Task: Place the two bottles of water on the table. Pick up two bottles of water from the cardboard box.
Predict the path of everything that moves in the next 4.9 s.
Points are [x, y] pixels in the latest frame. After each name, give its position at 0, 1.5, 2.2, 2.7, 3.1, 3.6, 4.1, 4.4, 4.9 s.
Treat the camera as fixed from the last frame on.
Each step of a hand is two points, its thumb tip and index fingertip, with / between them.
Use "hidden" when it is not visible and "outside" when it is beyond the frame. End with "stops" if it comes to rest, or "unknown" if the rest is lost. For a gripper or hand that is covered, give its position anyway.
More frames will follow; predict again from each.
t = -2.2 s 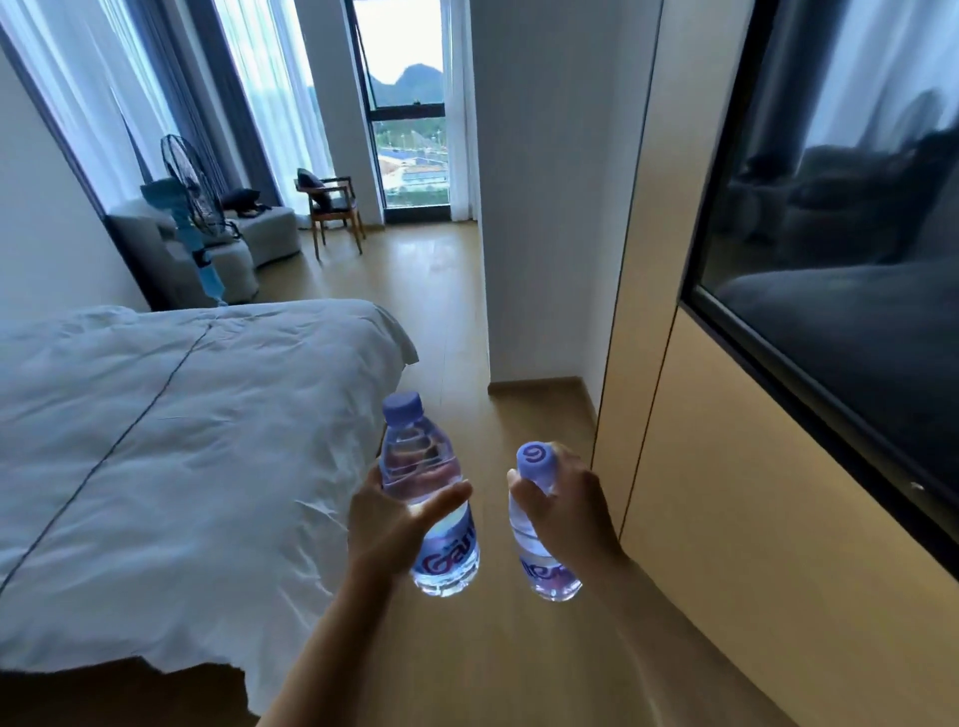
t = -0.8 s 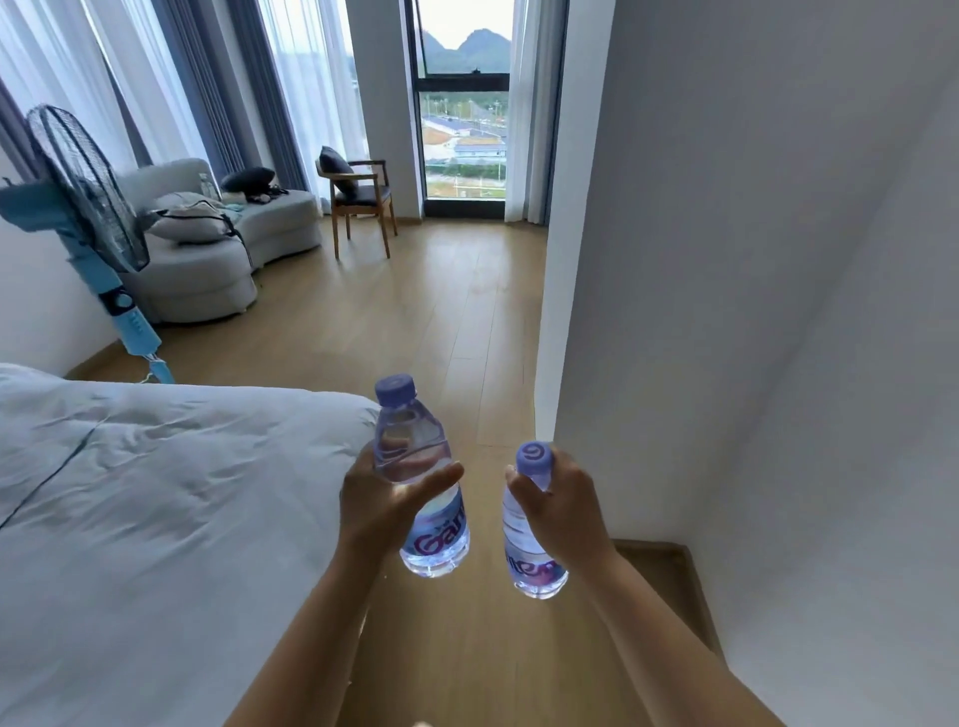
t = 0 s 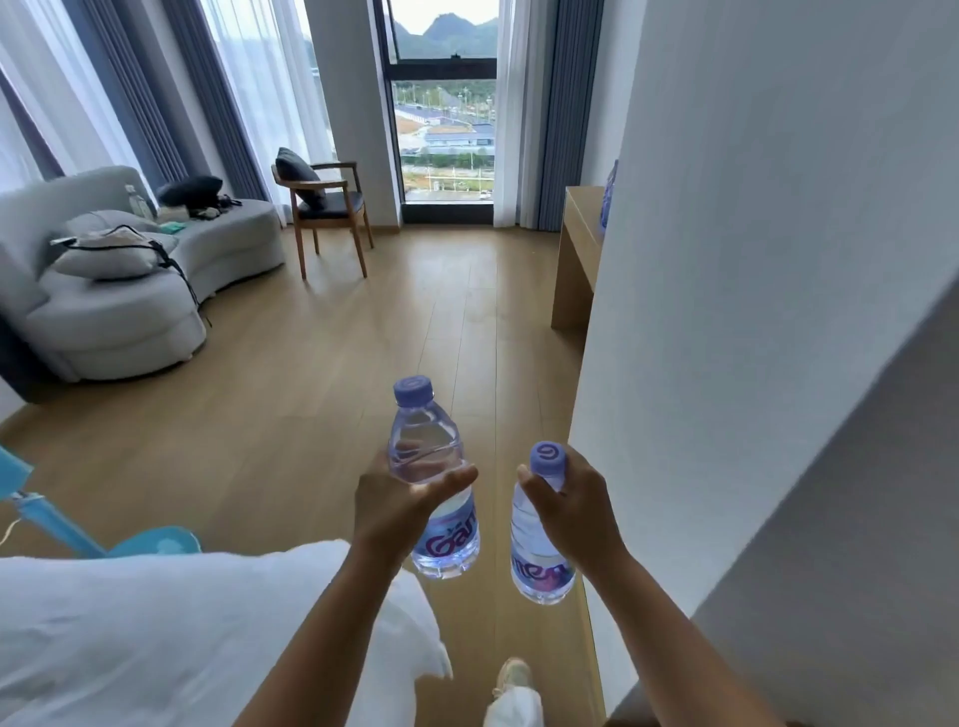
clear water bottle with purple cap: [433, 480] [512, 185] [566, 136] [619, 149] [633, 177] [622, 152] hidden hidden hidden
clear water bottle with purple cap: [542, 525] [544, 209] [586, 151] [634, 153] [634, 172] [629, 153] hidden hidden hidden
left hand: [476, 465]/[444, 446] [523, 179]/[519, 182] [575, 135]/[573, 135] [625, 152]/[626, 151] [636, 185]/[640, 173] [635, 142]/[642, 138] [584, 176]/[586, 169] [516, 213]/[517, 208] [498, 264]/[503, 269]
right hand: [518, 465]/[530, 466] [545, 191]/[547, 193] [590, 135]/[592, 141] [639, 148]/[640, 151] [642, 168]/[645, 168] [642, 144]/[651, 148] [560, 190]/[563, 197] [488, 226]/[485, 235] [468, 263]/[460, 277]

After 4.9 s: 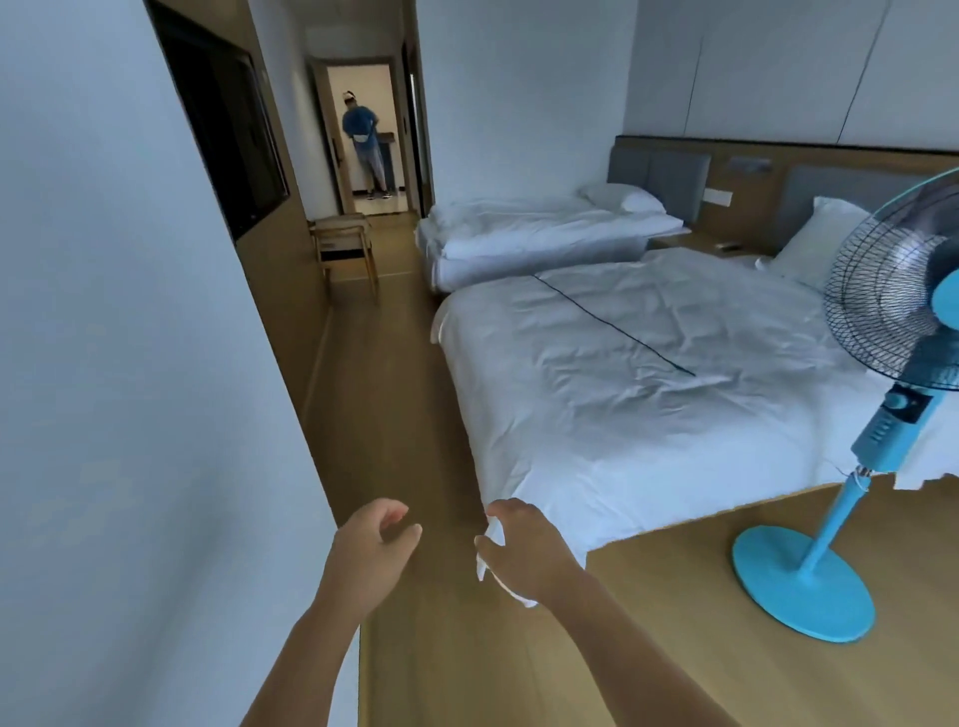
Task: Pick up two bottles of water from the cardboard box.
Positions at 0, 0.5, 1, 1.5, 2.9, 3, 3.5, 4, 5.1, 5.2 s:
left hand: [418, 522]/[409, 505] [411, 389]/[403, 379] [400, 321]/[394, 317] [370, 269]/[366, 266] [353, 212]/[349, 211] [352, 210]/[348, 209] [348, 205]/[345, 204] [344, 197]/[341, 197] [337, 211]/[335, 213] [338, 213]/[335, 215]
right hand: [478, 526]/[483, 498] [448, 405]/[454, 396] [429, 324]/[432, 322] [395, 276]/[398, 277] [368, 215]/[370, 212] [365, 211]/[368, 209] [359, 204]/[361, 203] [352, 195]/[354, 195] [343, 215]/[343, 215] [342, 219]/[342, 216]

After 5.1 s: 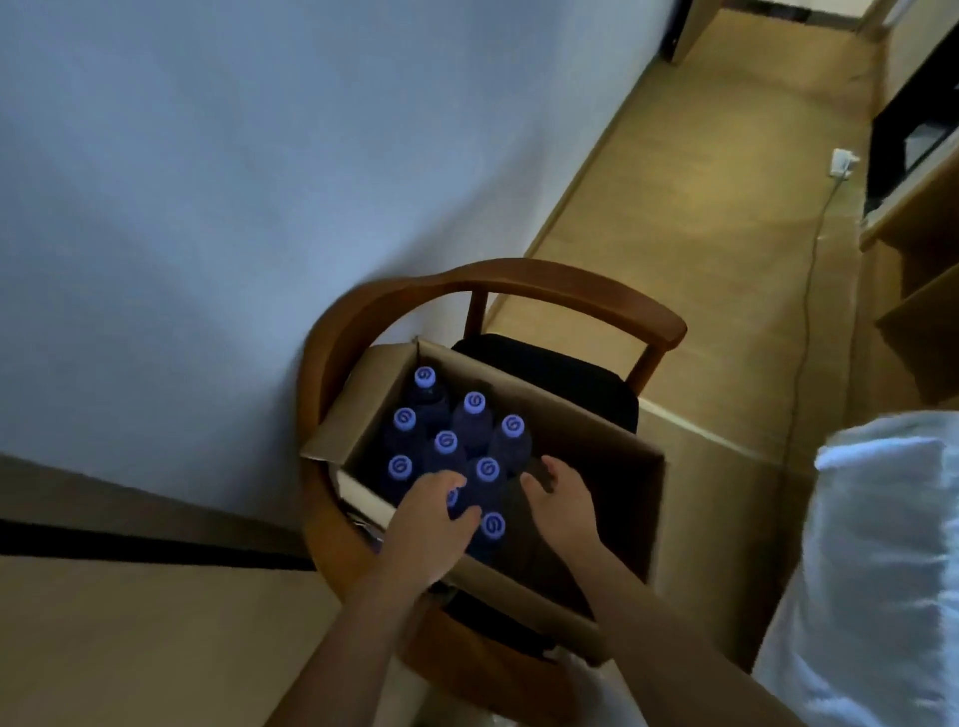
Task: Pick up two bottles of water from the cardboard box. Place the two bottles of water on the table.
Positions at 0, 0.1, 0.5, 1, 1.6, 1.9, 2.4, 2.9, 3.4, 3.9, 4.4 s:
clear water bottle with purple cap and colorful label: [509, 445] [509, 445] [508, 439] [497, 391] [383, 463] [398, 467] [396, 494] outside hidden hidden hidden
clear water bottle with purple cap: [484, 484] [484, 484] [484, 484] [484, 484] [484, 484] [485, 484] [485, 459] outside hidden hidden hidden
left hand: [475, 498]/[464, 472] [487, 480]/[474, 459] [484, 466]/[469, 448] [521, 453]/[460, 382] [432, 470]/[380, 442] [457, 462]/[392, 450] [446, 488]/[380, 471] outside unknown
right hand: [523, 474]/[525, 462] [516, 454]/[519, 449] [498, 428]/[506, 422] [486, 382]/[496, 363] [483, 493]/[481, 474] [465, 493]/[472, 457] [462, 450]/[469, 432] outside/[294, 691] unknown

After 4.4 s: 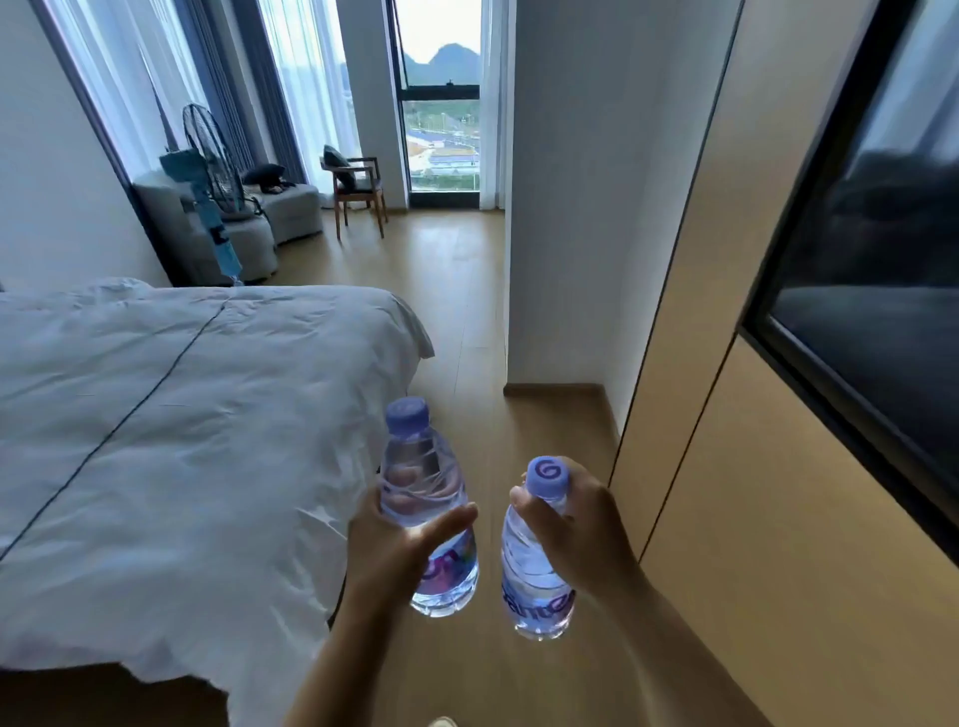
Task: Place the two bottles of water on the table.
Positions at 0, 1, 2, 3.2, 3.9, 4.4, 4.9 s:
clear water bottle with purple cap and colorful label: [429, 510] [444, 232] [425, 175] [458, 146] [488, 140] [507, 142] [528, 147]
clear water bottle with purple cap: [539, 550] [485, 233] [449, 175] [471, 147] [497, 139] [512, 142] [524, 144]
left hand: [481, 518]/[434, 481] [460, 228]/[445, 224] [436, 170]/[426, 172] [463, 144]/[461, 146] [492, 138]/[491, 140] [510, 139]/[510, 144] [529, 147]/[530, 148]
right hand: [518, 491]/[530, 495] [478, 218]/[482, 220] [447, 167]/[449, 167] [473, 141]/[475, 143] [499, 135]/[500, 136] [512, 140]/[515, 140] [526, 142]/[528, 142]

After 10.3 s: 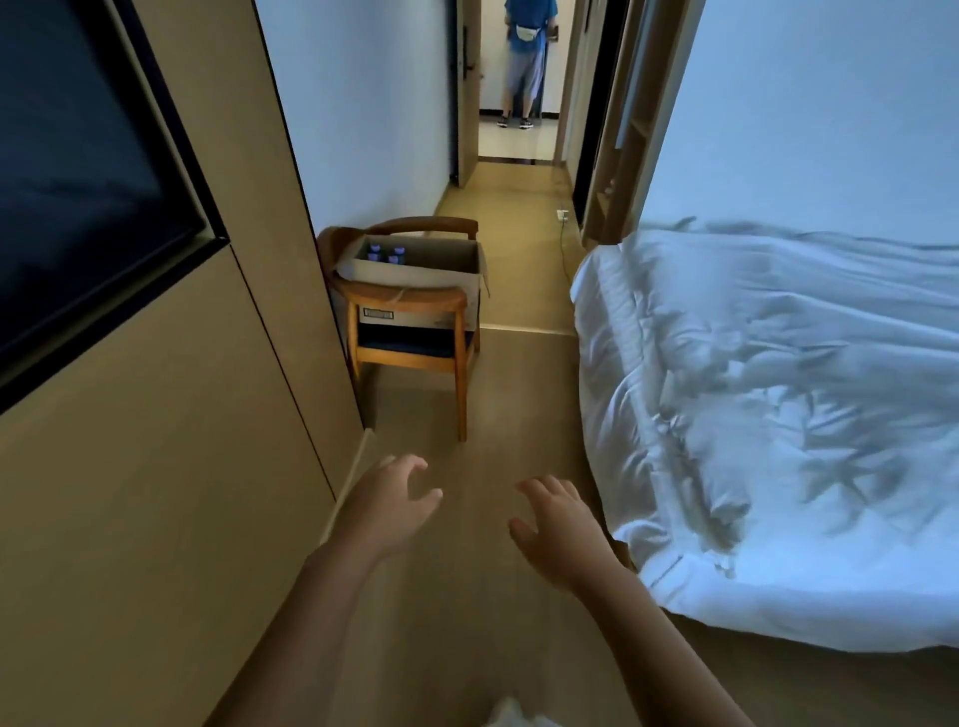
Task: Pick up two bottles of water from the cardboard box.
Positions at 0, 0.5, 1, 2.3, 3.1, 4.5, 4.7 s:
clear water bottle with purple cap: hidden [423, 266] [423, 266] [421, 278] [390, 223] [395, 237] [390, 256]
clear water bottle with purple cap: hidden hidden [403, 270] [403, 270] [403, 270] [406, 204] [397, 219]
left hand: [439, 481]/[426, 453] [448, 330]/[436, 321] [441, 236]/[433, 234] [399, 244]/[393, 247] [411, 212]/[387, 215] [415, 215]/[391, 227] [410, 232]/[388, 243]
right hand: [507, 513]/[513, 472] [496, 341]/[497, 324] [471, 241]/[470, 233] [416, 269]/[416, 269] [398, 195]/[396, 200] [388, 194]/[392, 200] [378, 208]/[382, 218]

